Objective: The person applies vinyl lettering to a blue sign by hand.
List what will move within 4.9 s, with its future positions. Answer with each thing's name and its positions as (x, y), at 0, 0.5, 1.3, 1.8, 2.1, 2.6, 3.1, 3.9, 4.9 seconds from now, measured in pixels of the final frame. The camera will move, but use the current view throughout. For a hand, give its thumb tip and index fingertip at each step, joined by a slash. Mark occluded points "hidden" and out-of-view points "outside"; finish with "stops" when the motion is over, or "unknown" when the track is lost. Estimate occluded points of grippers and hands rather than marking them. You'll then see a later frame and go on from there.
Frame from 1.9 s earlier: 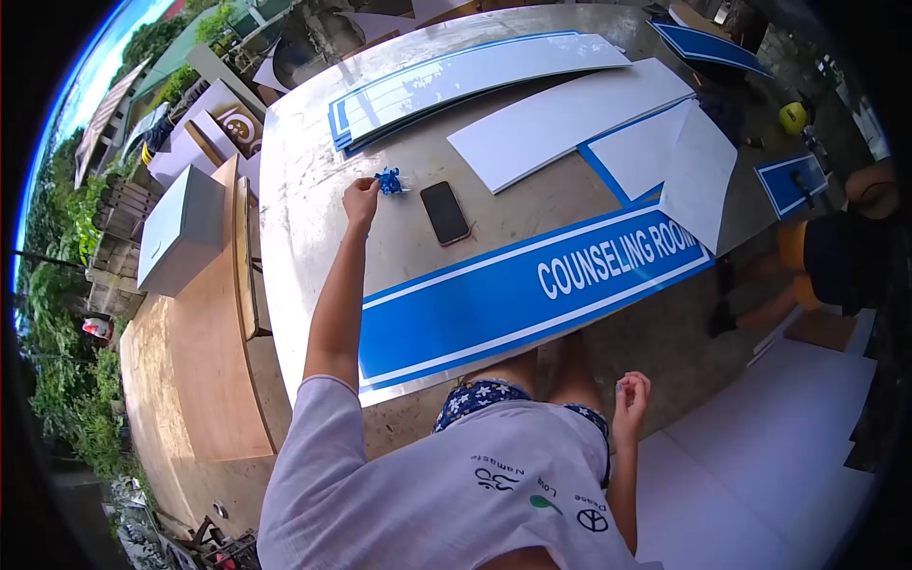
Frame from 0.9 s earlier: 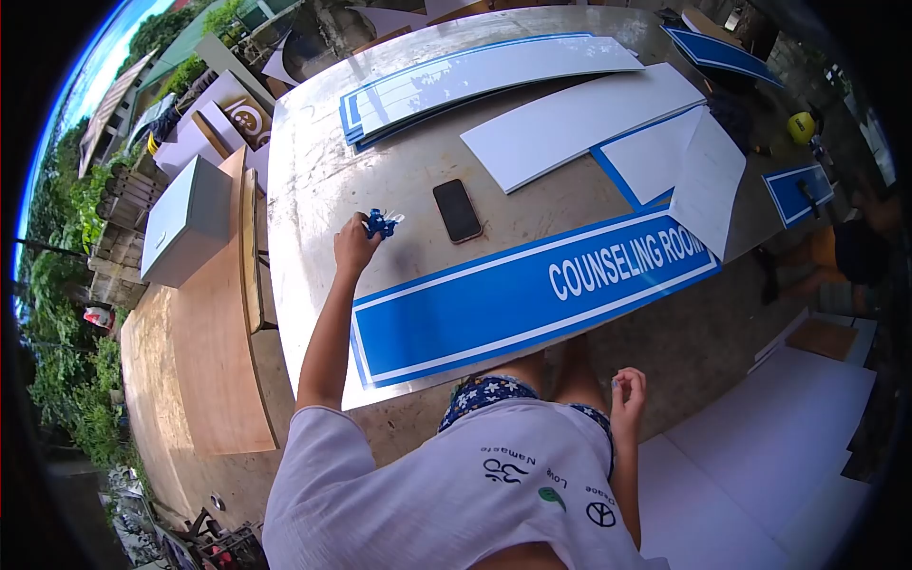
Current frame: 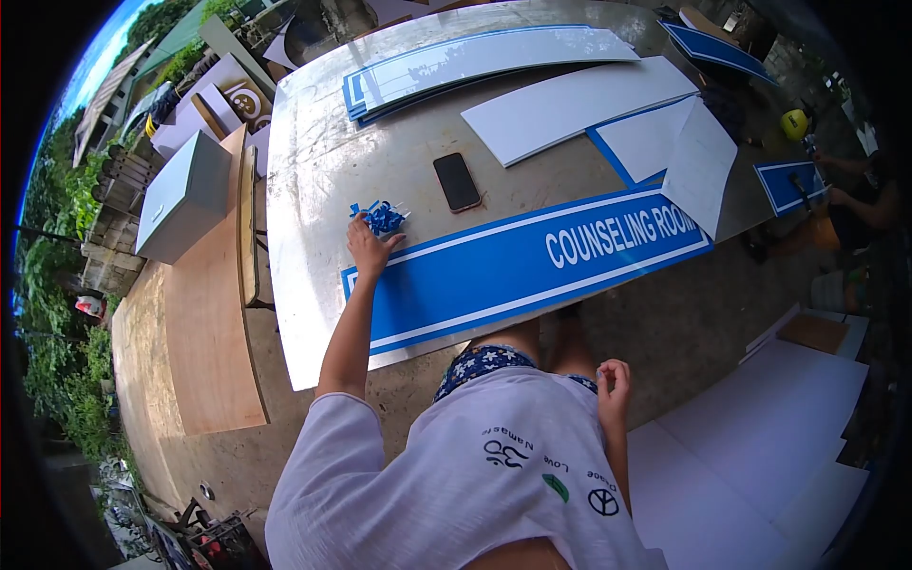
left hand: (401, 236)/(362, 212) (392, 228)/(377, 226) (390, 230)/(373, 213) (396, 236)/(384, 228) (398, 243)/(385, 227) (385, 236)/(382, 227) (389, 240)/(383, 224) (381, 227)/(385, 215) (382, 230)/(379, 207)

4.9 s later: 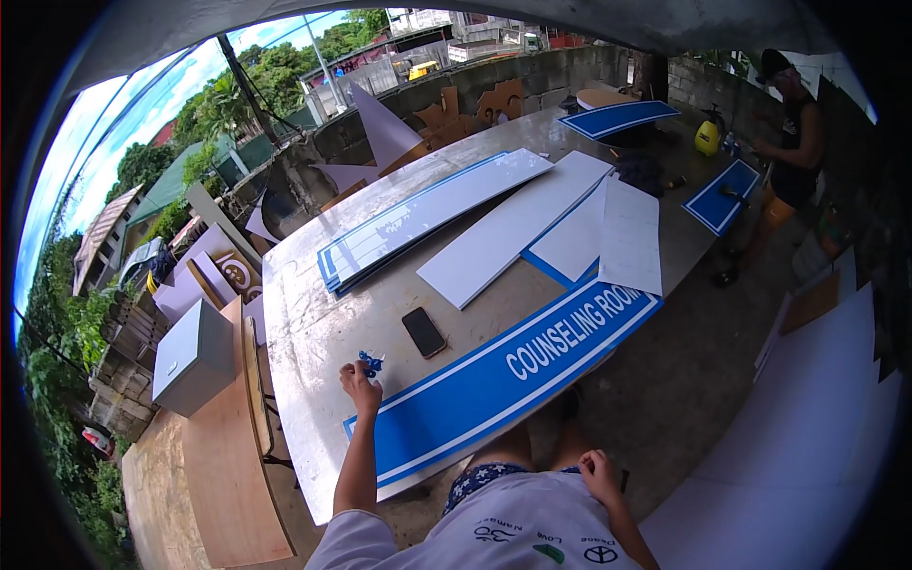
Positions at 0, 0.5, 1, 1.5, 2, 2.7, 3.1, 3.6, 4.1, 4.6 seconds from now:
crumpled wad of blue vinyl scraps: (370, 365) (373, 366) (369, 369) (365, 365) (356, 363) (426, 350) (526, 400) (540, 409) stops
left hand: (370, 382)/(363, 364) (373, 367)/(363, 365) (368, 369)/(353, 363) (384, 370)/(347, 360) (365, 360)/(337, 351) (425, 364)/(404, 335) (520, 418)/(509, 377) (532, 433)/(519, 392) (525, 429)/(510, 393) (497, 405)/(492, 381)
right hand: (582, 466)/(583, 464) (580, 465)/(582, 463) (580, 466)/(583, 464) (581, 466)/(583, 464) (582, 466)/(583, 463) (577, 437)/(578, 433) (542, 410)/(533, 393) (552, 420)/(537, 407) stops

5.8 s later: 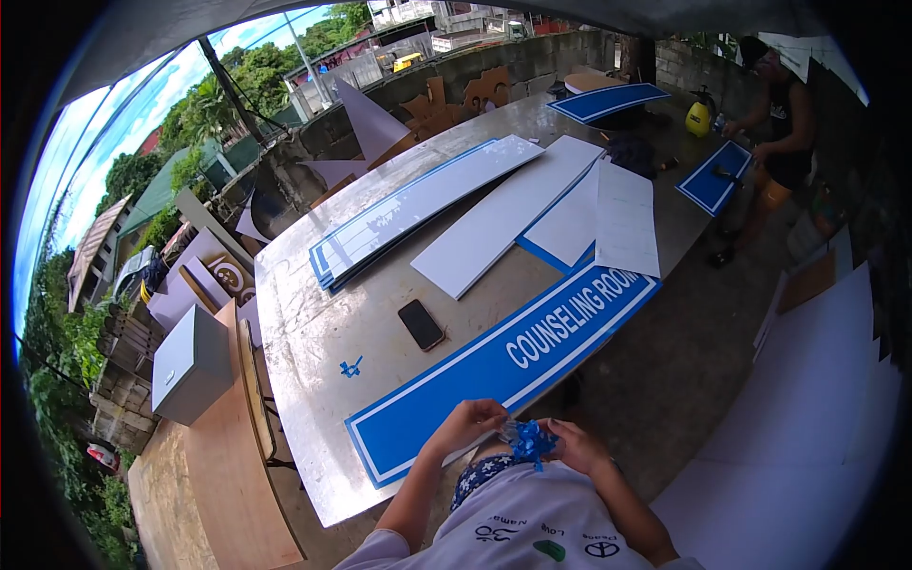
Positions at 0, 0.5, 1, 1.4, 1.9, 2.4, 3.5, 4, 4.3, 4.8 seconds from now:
crumpled wad of blue vinyl scraps: (532, 440) (425, 358) (359, 357) stops
left hand: (504, 417)/(506, 417) (395, 369)/(400, 368) (351, 379)/(350, 377) (321, 387)/(302, 387) (322, 391)/(308, 396) stops
right hand: (552, 420)/(531, 427) (574, 418)/(547, 427) (580, 430)/(564, 431) (570, 431)/(560, 432) (515, 359)/(513, 351) (501, 355)/(499, 347) stops

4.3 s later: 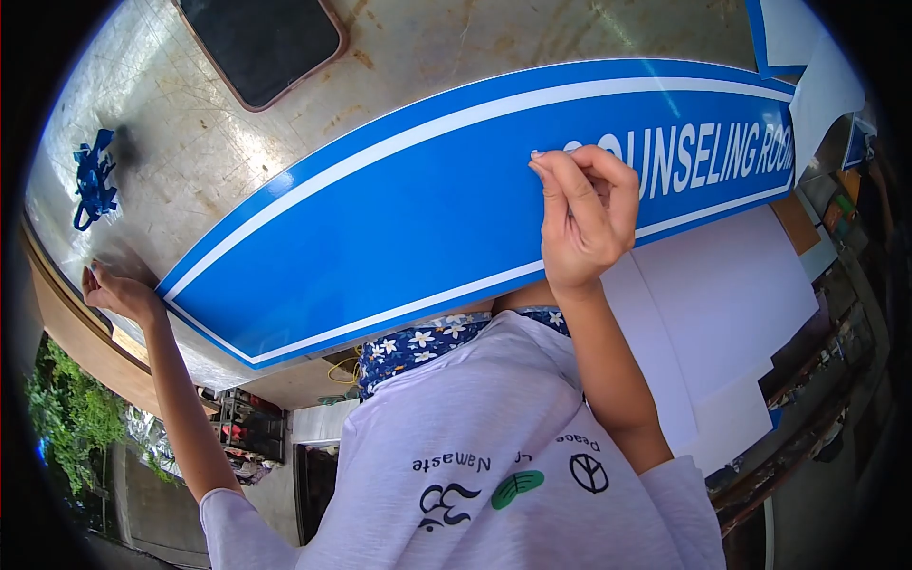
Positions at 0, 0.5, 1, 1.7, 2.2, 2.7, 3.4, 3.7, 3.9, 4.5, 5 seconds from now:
crumpled wad of blue vinyl scraps: (94, 178) (94, 178) (94, 178) (94, 178) (94, 178) (94, 178) (94, 178) (94, 178) (94, 178) (95, 183) (114, 121)
thin blue vinyl strip: hidden hidden hidden (549, 248) (626, 296) (638, 310) (626, 317) (611, 400) (541, 464) hidden hidden
left hand: (94, 264)/(91, 266) (94, 263)/(91, 266) (95, 260)/(91, 266) (93, 257)/(89, 264) (93, 252)/(89, 263) (91, 253)/(88, 262) (579, 303)/(588, 300) (605, 397)/(604, 392) (583, 450)/(580, 451) (74, 218)/(66, 209) (114, 152)/(89, 140)
right hand: (528, 165)/(541, 150) (533, 158)/(546, 153) (530, 144)/(542, 141) (565, 268)/(564, 267) (640, 290)/(633, 277) (658, 303)/(650, 289) (635, 308)/(630, 298) (630, 394)/(629, 383) (599, 447)/(599, 436) (597, 450)/(599, 441) (591, 435)/(596, 428)

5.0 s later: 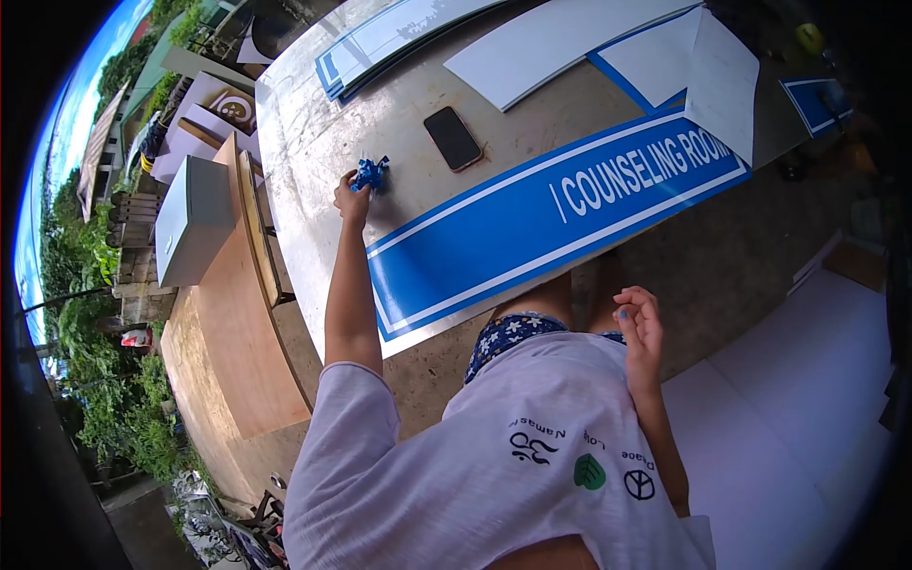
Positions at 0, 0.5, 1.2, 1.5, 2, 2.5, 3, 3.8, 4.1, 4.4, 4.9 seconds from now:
crumpled wad of blue vinyl scraps: (370, 174) (385, 180) (397, 179) (390, 183) (389, 158) stops
left hand: (368, 185)/(355, 172) (387, 192)/(358, 175) (397, 203)/(372, 177) (391, 202)/(365, 182) (388, 175)/(370, 178) (397, 213)/(379, 199) (580, 302)/(580, 274) (629, 367)/(638, 357) (630, 372)/(638, 361) (643, 372)/(639, 321) (638, 440)/(674, 367)
right hand: (622, 311)/(620, 298) (610, 310)/(605, 301) (607, 315)/(602, 305) (609, 322)/(605, 313) (618, 333)/(614, 324) (618, 340)/(615, 330) (607, 347)/(625, 322) (569, 370)/(603, 321) (570, 372)/(612, 325) (601, 346)/(652, 307) (618, 368)/(614, 346)

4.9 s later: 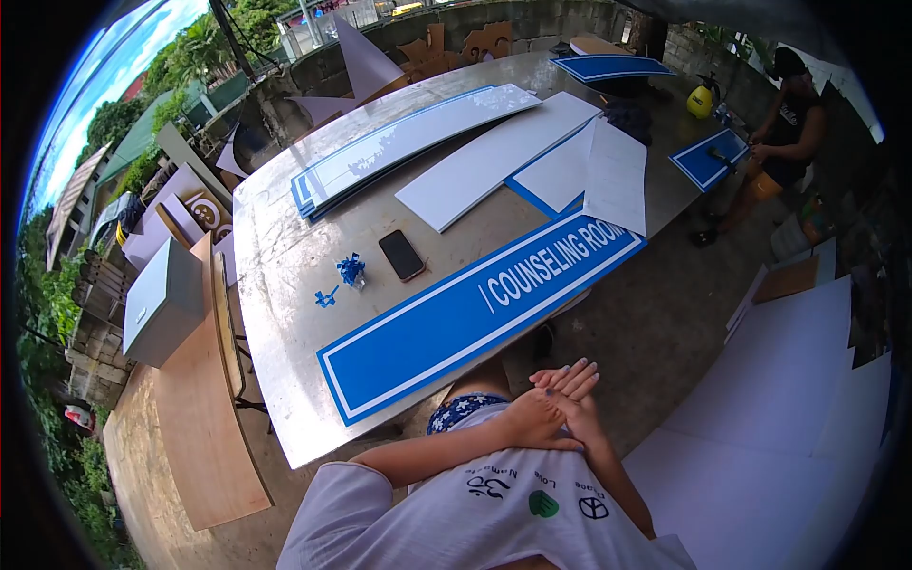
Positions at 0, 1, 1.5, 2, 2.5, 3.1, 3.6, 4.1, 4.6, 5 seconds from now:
left hand: (585, 445)/(594, 376) (572, 449)/(583, 379) (545, 410)/(544, 345) (393, 371)/(369, 359) stops
right hand: (549, 391)/(542, 377) (534, 394)/(534, 388) (565, 364)/(553, 352) (538, 342)/(539, 331) (469, 302)/(470, 289) stops

